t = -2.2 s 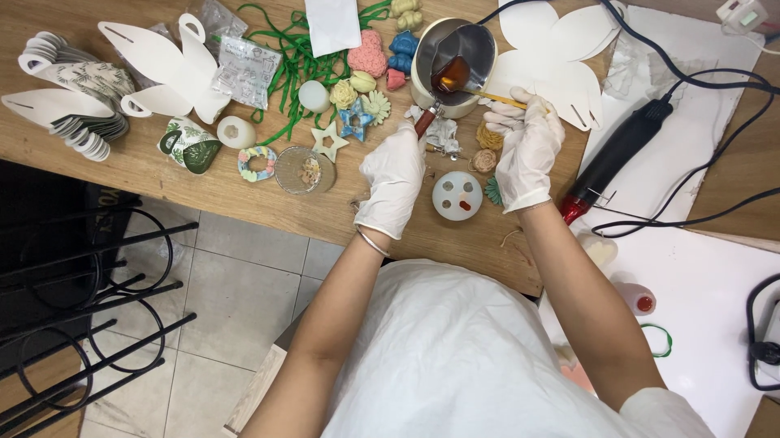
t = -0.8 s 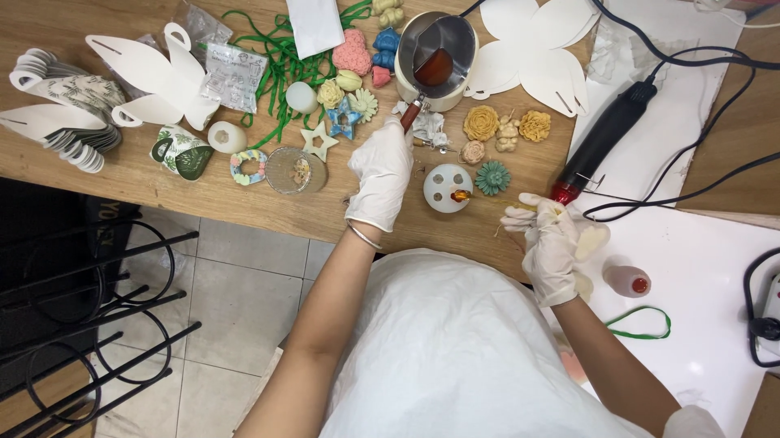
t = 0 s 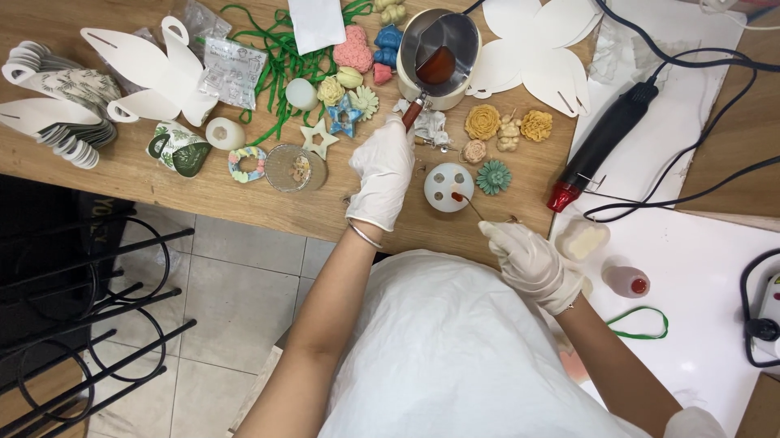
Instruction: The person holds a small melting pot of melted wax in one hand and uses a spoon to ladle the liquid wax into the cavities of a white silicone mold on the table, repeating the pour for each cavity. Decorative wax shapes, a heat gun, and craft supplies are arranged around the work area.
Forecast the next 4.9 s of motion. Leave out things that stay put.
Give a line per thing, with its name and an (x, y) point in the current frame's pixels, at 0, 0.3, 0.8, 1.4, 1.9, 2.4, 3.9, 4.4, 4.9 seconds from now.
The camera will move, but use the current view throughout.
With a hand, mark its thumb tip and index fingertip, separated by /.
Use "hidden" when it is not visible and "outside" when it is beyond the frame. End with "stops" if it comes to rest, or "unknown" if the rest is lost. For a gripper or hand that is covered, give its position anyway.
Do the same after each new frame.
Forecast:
long gold spoon: (483, 219) (523, 137) (478, 75) (480, 81) (485, 91) (505, 144) (480, 220) (504, 90) (482, 79)
right hand: (498, 241)/(484, 224) (576, 144)/(551, 141) (522, 75)/(501, 71) (530, 80)/(509, 78) (538, 90)/(515, 88) (565, 147)/(541, 143) (502, 245)/(487, 227) (554, 100)/(537, 93) (526, 79)/(508, 75)

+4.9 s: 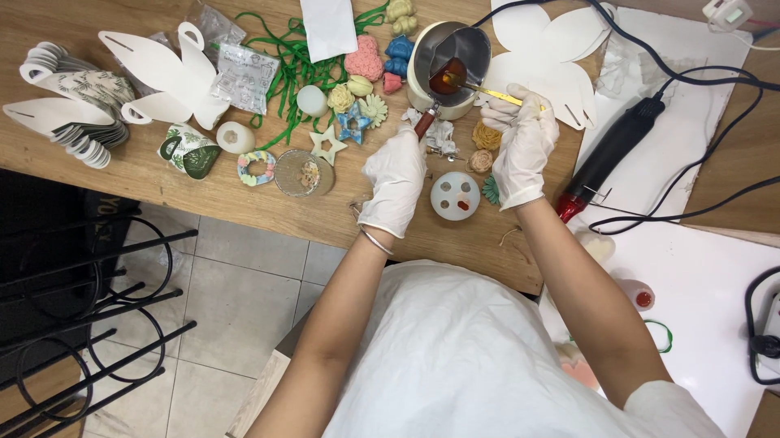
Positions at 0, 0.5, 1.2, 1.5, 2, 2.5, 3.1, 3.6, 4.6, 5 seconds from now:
long gold spoon: (490, 92) (490, 98) (507, 179) (506, 214) (492, 228) (500, 218) (492, 91) (485, 98) (505, 189) (505, 216)
right hand: (534, 94)/(516, 90) (541, 101)/(520, 96) (567, 186)/(545, 182) (556, 220)/(535, 214) (506, 245)/(503, 234) (526, 239)/(518, 229) (536, 97)/(517, 89) (531, 100)/(510, 96) (564, 196)/(540, 190) (551, 221)/(532, 217)

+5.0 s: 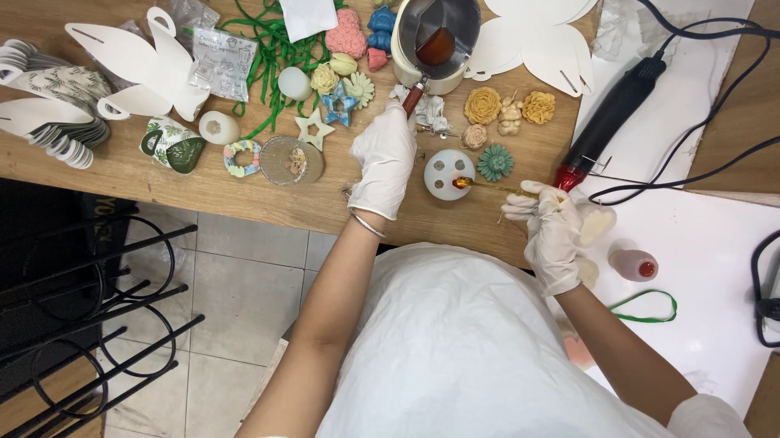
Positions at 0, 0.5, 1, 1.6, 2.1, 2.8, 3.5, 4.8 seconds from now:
long gold spoon: (502, 187) (481, 208) (502, 180) (485, 55) (478, 63) (501, 106) (502, 192) (522, 100)
right hand: (551, 189)/(531, 187) (501, 230)/(487, 214) (536, 197)/(526, 181) (533, 56)/(512, 51) (531, 60)/(508, 59) (564, 108)/(539, 103) (548, 193)/(529, 190) (580, 115)/(559, 103)

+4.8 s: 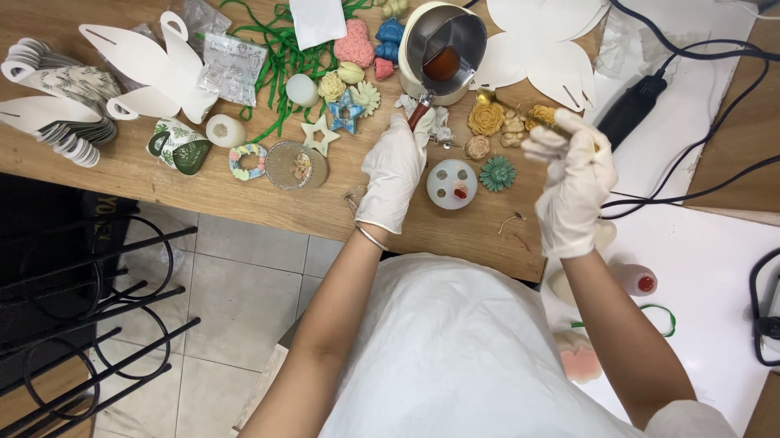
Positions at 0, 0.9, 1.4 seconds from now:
long gold spoon: (526, 114) (481, 82) (494, 94)
right hand: (584, 130)/(562, 119) (531, 81)/(508, 78) (554, 96)/(529, 92)

